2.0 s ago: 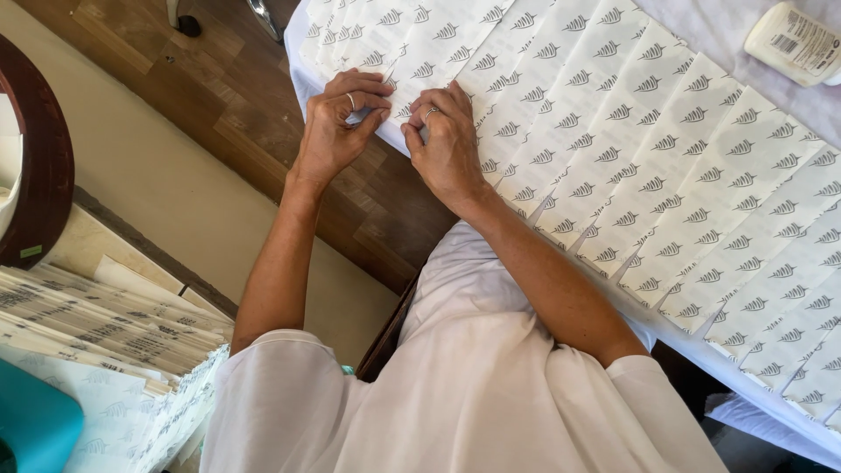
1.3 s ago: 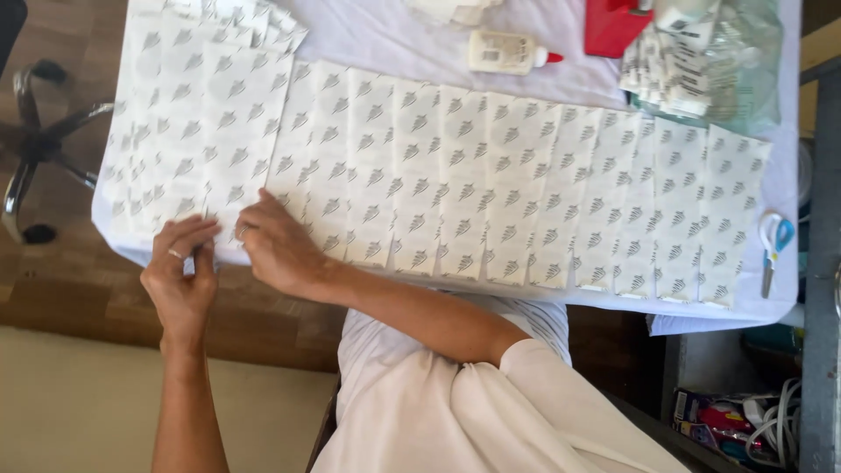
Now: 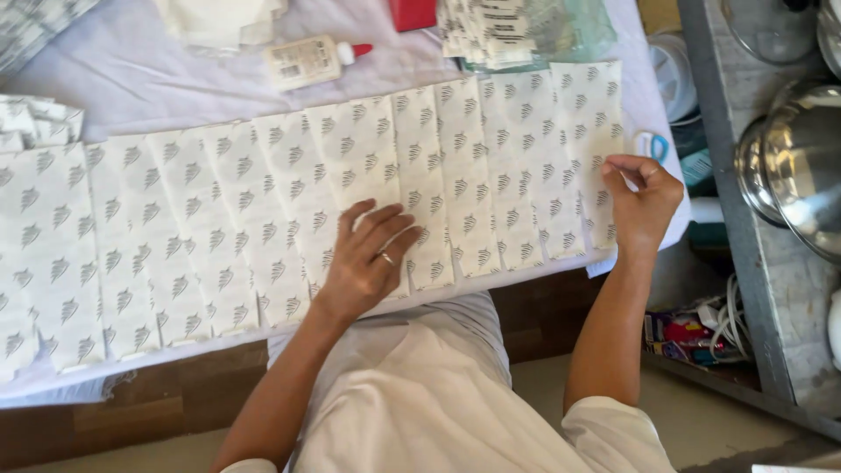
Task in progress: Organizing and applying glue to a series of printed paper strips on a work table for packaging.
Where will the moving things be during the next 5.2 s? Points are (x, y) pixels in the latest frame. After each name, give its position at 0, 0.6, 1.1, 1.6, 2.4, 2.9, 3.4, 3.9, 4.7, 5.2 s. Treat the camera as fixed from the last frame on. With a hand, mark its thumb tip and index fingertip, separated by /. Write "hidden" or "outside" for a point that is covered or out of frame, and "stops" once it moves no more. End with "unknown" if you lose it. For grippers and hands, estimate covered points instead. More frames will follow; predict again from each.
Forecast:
white glue bottle with red tip: (309, 62) (309, 53) (704, 132) (731, 265) (676, 249) (673, 250) (708, 258) (691, 250) (702, 260) (639, 252)
left hand: (408, 239)/(421, 232) (379, 242)/(392, 239) (525, 226)/(539, 212) (586, 225)/(600, 228) (590, 252)/(605, 225) (588, 252)/(602, 224) (601, 244)/(598, 226) (578, 230)/(600, 223) (560, 213)/(579, 216) (550, 264)/(562, 233)
right hand: (605, 169)/(609, 161) (338, 56)/(321, 10) (643, 150)/(681, 119) (705, 261)/(738, 251) (646, 245)/(677, 240) (650, 250)/(673, 242) (687, 256)/(709, 250) (665, 246)/(693, 238) (684, 258)/(699, 252) (611, 257)/(636, 242)

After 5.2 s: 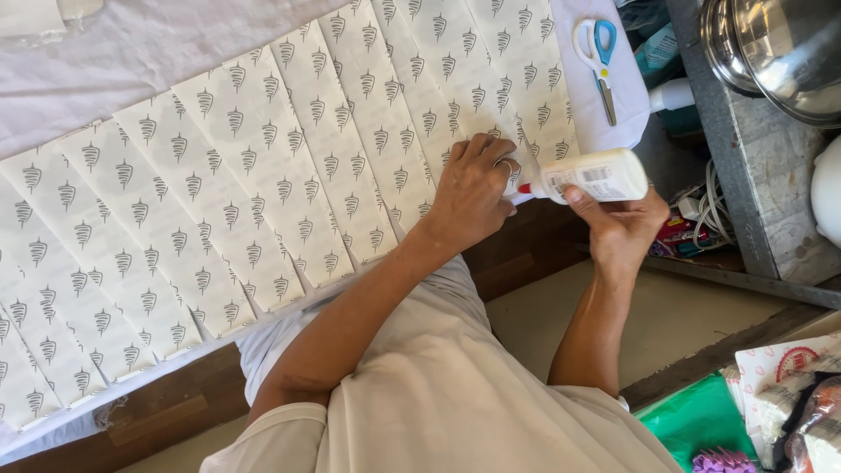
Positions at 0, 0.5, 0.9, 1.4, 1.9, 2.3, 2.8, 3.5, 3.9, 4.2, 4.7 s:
white glue bottle with red tip: (590, 179) (575, 183) (617, 178) (585, 180) (582, 179) (588, 181) (520, 202) (521, 199) (550, 190) (563, 187) (514, 199)
left hand: (505, 206)/(511, 170) (503, 207)/(509, 168) (513, 190)/(509, 171) (488, 174)/(510, 168) (495, 175)/(511, 169) (466, 193)/(468, 185) (469, 225)/(469, 188) (456, 201)/(468, 186) (452, 199)/(469, 190) (452, 196)/(468, 190) (423, 233)/(421, 220)
right hand: (563, 189)/(588, 166) (550, 194)/(577, 169) (596, 181)/(620, 166) (560, 187)/(585, 161) (561, 188)/(583, 165) (566, 188)/(589, 164) (505, 221)/(521, 199) (504, 218)/(523, 190) (528, 205)/(551, 176) (546, 200)/(568, 172) (500, 216)/(517, 186)

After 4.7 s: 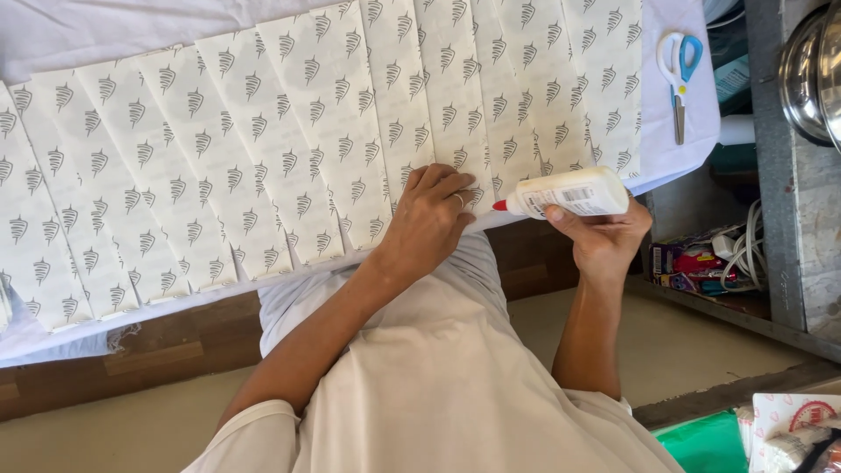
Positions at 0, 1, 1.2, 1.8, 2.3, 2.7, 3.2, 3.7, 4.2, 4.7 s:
white glue bottle with red tip: (568, 196) (524, 202) (542, 198) (572, 196) (508, 200) (463, 209) (485, 208) (503, 203) (528, 195) (440, 214)
left hand: (468, 214)/(469, 200) (461, 204)/(470, 196) (453, 200)/(470, 200) (459, 205)/(471, 202) (416, 227)/(416, 215) (416, 242)/(414, 216) (411, 221)/(414, 215) (400, 212)/(412, 215) (400, 213)/(411, 217) (365, 253)/(357, 231)
right hand: (549, 210)/(574, 183) (507, 220)/(526, 198) (525, 217)/(548, 190) (555, 209)/(580, 182) (496, 218)/(511, 194) (452, 229)/(462, 205) (475, 228)/(486, 202) (492, 222)/(506, 196) (515, 210)/(533, 182) (430, 236)/(440, 207)

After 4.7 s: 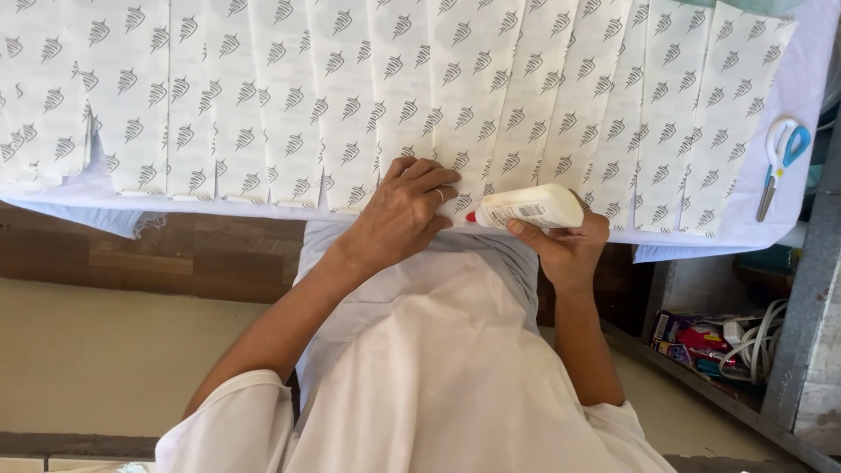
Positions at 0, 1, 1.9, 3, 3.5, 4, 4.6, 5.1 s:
white glue bottle with red tip: (530, 209) (502, 207) (563, 207) (497, 191) (482, 192) (484, 197) (503, 190) (418, 186)
left hand: (448, 221)/(452, 197) (446, 196)/(453, 194) (436, 191)/(447, 196) (397, 214)/(398, 189) (395, 204)/(399, 186) (393, 202)/(397, 187) (378, 185)/(391, 189) (337, 215)/(333, 190)
right hand: (511, 226)/(532, 202) (490, 223)/(508, 205) (547, 222)/(574, 195) (485, 211)/(501, 184) (475, 212)/(491, 187) (472, 217)/(488, 193) (491, 210)/(512, 179) (411, 206)/(424, 180)

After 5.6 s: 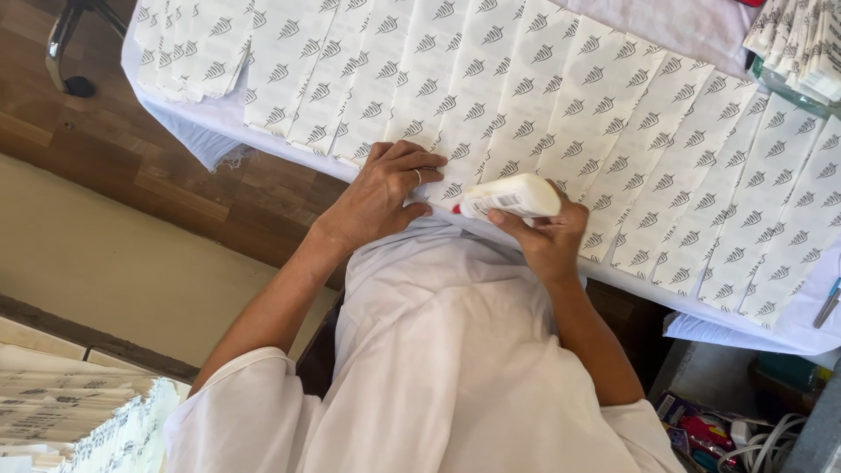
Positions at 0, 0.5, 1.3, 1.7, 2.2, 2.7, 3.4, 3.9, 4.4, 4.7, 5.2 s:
white glue bottle with red tip: (510, 198) (488, 188) (514, 203) (498, 195) (481, 185) (529, 179) (441, 166) (456, 167) (470, 167) (434, 160) (433, 159)
left hand: (428, 215)/(440, 179) (435, 210)/(441, 180) (432, 198)/(441, 179) (423, 184)/(440, 182) (423, 181)/(439, 184) (394, 168)/(394, 162) (383, 197)/(393, 160) (383, 196)/(392, 158) (388, 185)/(392, 160) (384, 174)/(395, 159) (370, 161)/(393, 164)
right hand: (496, 215)/(515, 195) (479, 205)/(495, 183) (500, 221)/(519, 198) (482, 211)/(502, 187) (466, 201)/(484, 177) (514, 195)/(537, 164) (425, 185)/(442, 158) (438, 190)/(454, 163) (455, 188)/(472, 158) (421, 180)/(435, 152) (418, 181)/(435, 155)

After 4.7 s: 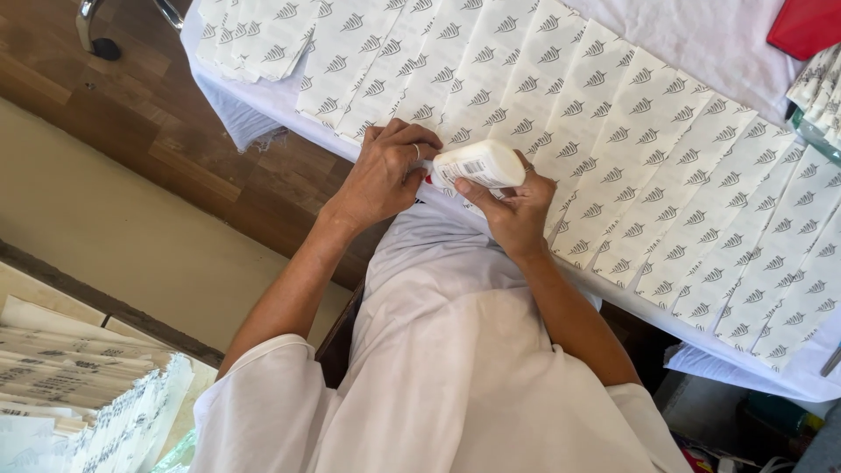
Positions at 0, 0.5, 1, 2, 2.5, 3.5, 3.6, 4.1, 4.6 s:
white glue bottle with red tip: (478, 167) (478, 166) (482, 149) (428, 130) (475, 144) (462, 152) (456, 147) (492, 140) (476, 128)
left hand: (427, 174)/(441, 161) (417, 160)/(440, 166) (395, 146)/(398, 141) (381, 174)/(394, 142) (393, 161)/(394, 139) (376, 146)/(393, 143) (376, 145)/(393, 141) (377, 141)/(393, 140) (349, 125)/(347, 116)
right hand: (463, 185)/(481, 159) (460, 185)/(480, 162) (464, 171)/(484, 138) (414, 154)/(432, 125) (457, 168)/(478, 132) (444, 174)/(463, 144) (438, 169)/(457, 138) (475, 160)/(496, 129) (459, 150)/(478, 116)

